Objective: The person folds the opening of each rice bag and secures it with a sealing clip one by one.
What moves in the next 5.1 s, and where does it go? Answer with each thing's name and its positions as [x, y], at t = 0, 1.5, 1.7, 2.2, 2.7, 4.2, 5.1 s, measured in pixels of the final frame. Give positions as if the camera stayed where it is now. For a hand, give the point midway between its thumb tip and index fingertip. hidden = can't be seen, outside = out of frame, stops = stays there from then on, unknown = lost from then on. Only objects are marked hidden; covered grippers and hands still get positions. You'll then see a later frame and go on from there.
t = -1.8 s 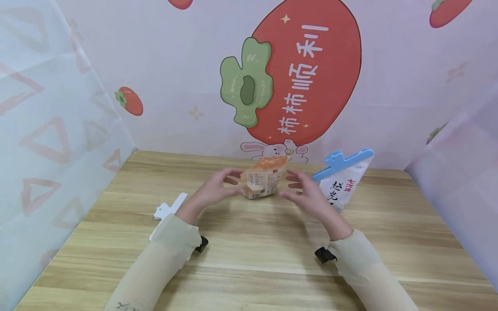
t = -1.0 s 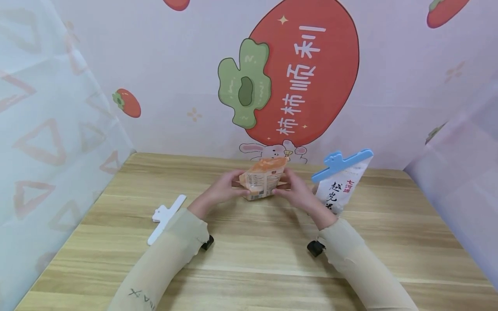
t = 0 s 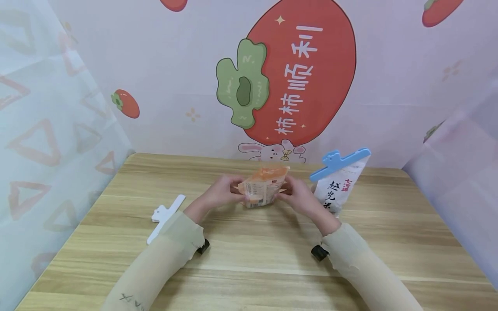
orange rice bag: [262, 187] [269, 220] [270, 224] [271, 231] stops
left hand: [251, 194] [255, 225] [257, 229] [259, 234] [255, 228] [244, 229] [245, 230]
right hand: [274, 185] [282, 221] [284, 227] [287, 236] [287, 225] [262, 224] [266, 219]

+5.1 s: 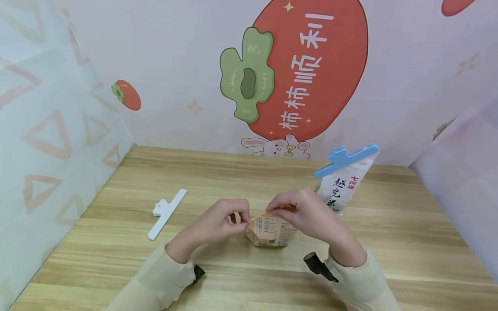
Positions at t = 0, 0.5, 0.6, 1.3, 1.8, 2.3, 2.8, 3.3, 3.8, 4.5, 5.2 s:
left hand: [247, 227] [252, 220] [253, 218] [256, 226] [256, 226] [262, 221] [267, 222] [267, 221] [267, 221] [268, 218] [273, 214]
right hand: [269, 216] [269, 216] [269, 217] [268, 217] [272, 215] [273, 215] [275, 213] [282, 211] [278, 214] stops

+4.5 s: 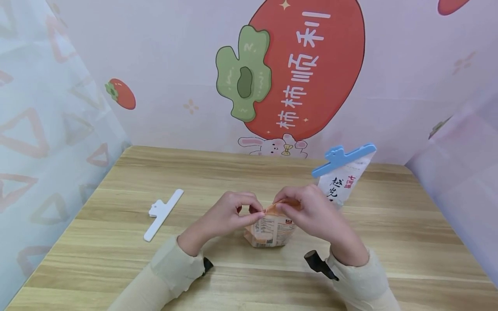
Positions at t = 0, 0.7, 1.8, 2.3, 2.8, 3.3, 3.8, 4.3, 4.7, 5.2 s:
left hand: [265, 218] [270, 214] [263, 218] [257, 226] [250, 224] [249, 220] [251, 216] [247, 215] [248, 214] [215, 208]
right hand: [276, 208] [274, 211] [267, 215] [267, 215] [268, 212] [269, 208] stops

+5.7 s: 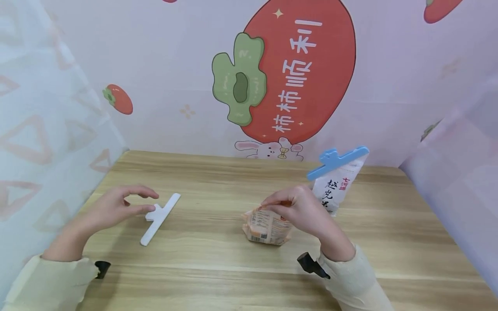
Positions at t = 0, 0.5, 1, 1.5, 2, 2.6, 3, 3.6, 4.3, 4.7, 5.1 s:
white sealing clip: [160, 218] [160, 218] [161, 218] [160, 216] [159, 217] [161, 215] [173, 211] [195, 207] [223, 207] [226, 209] [230, 211]
left hand: [154, 205] [151, 206] [156, 212] [155, 210] [157, 212] [160, 205] [171, 202] [193, 205] [220, 206] [223, 212] [225, 215]

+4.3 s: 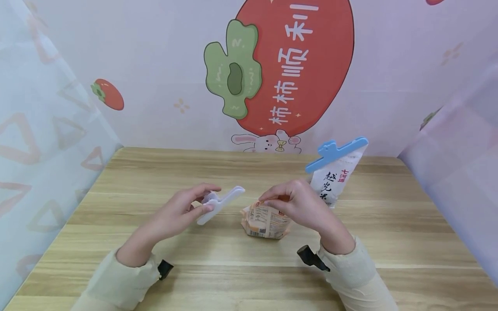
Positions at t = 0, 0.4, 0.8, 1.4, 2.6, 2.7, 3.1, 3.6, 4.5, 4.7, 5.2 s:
white sealing clip: [219, 204] [221, 207] [226, 208] [225, 213] [230, 210] [232, 210] [232, 210] [234, 209] [240, 206] stops
left hand: [216, 203] [219, 209] [222, 212] [223, 215] [228, 213] [229, 212] [230, 212] [232, 211] [239, 208] stops
right hand: [261, 206] [261, 206] [262, 205] [261, 206] [261, 205] [261, 205] [261, 205] [261, 204] [266, 202] [267, 200] [274, 203]

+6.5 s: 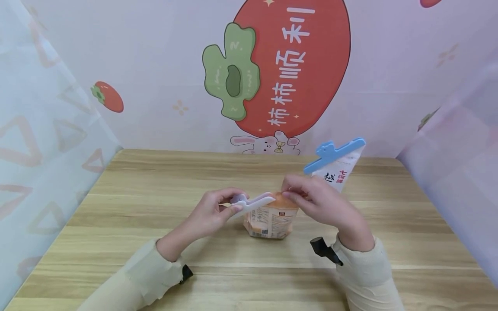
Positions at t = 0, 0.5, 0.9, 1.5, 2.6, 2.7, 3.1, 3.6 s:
white sealing clip: [250, 204] [254, 203] [256, 203] [259, 203] [266, 199] [266, 199] stops
left hand: [246, 205] [251, 203] [253, 201] [255, 201] [257, 202] [252, 206] [244, 215] [255, 225]
right hand: [284, 200] [284, 201] [284, 199] [286, 199] [289, 204] [289, 206] [294, 213] [283, 227]

